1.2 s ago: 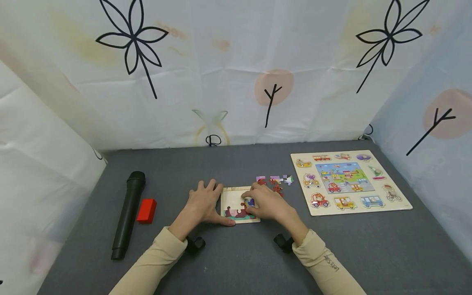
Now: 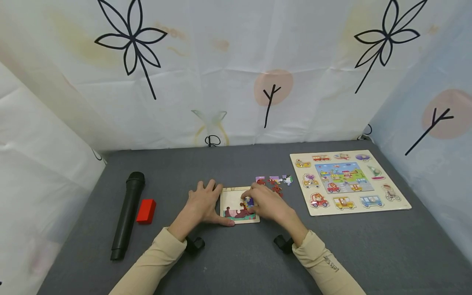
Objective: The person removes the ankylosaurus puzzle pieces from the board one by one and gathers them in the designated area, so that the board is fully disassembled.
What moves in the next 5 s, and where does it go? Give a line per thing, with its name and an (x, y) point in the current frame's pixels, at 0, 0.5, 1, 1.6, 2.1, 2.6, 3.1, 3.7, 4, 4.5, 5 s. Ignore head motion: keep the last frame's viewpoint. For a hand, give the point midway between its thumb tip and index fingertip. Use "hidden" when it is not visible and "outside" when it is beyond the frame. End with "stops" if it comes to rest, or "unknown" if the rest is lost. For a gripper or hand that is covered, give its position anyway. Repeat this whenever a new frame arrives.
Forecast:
blue and purple puzzle piece: (249, 202) (249, 202) (254, 198) (274, 192) (291, 190) stops
right hand: (243, 208) (244, 206) (250, 199) (272, 192) (285, 191) (286, 192) (274, 192) (247, 204) (232, 211) (226, 216) (225, 221)

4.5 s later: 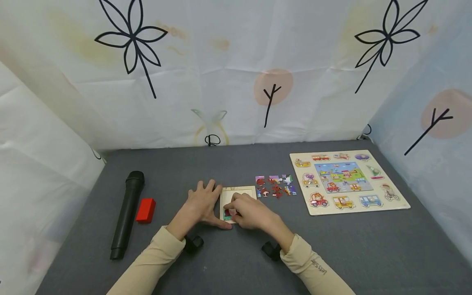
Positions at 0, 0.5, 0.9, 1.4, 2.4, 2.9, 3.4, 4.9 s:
corner puzzle piece with dinosaur tail: (228, 212) (227, 214) (227, 213) (228, 213) (229, 212) (251, 204) (264, 203) hidden
right hand: (226, 216) (225, 220) (226, 220) (225, 219) (225, 215) (247, 207) (261, 206) (235, 216)

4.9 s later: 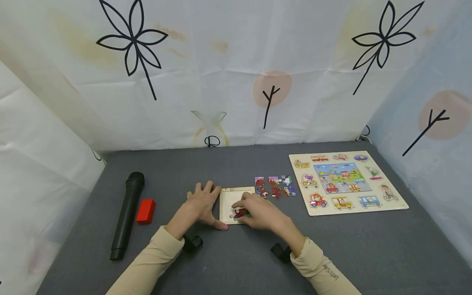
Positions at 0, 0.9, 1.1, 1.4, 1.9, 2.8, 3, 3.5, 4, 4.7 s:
edge puzzle piece with red-brown dinosaur body: (239, 213) (240, 214) (240, 214) (238, 214) (241, 218) (262, 205) (273, 201) (279, 203) stops
right hand: (235, 217) (234, 220) (234, 220) (234, 217) (235, 225) (256, 210) (266, 205) (273, 207) (273, 208) (255, 210)

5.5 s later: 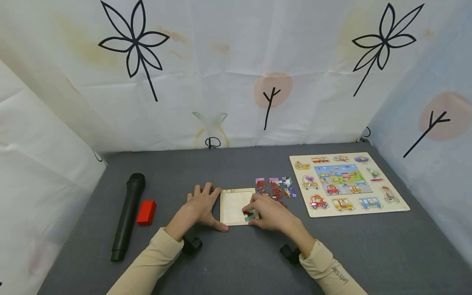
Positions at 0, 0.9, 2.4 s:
teal corner puzzle piece with dinosaur foot: (249, 215) (249, 215) (293, 203)
right hand: (245, 220) (245, 220) (288, 207)

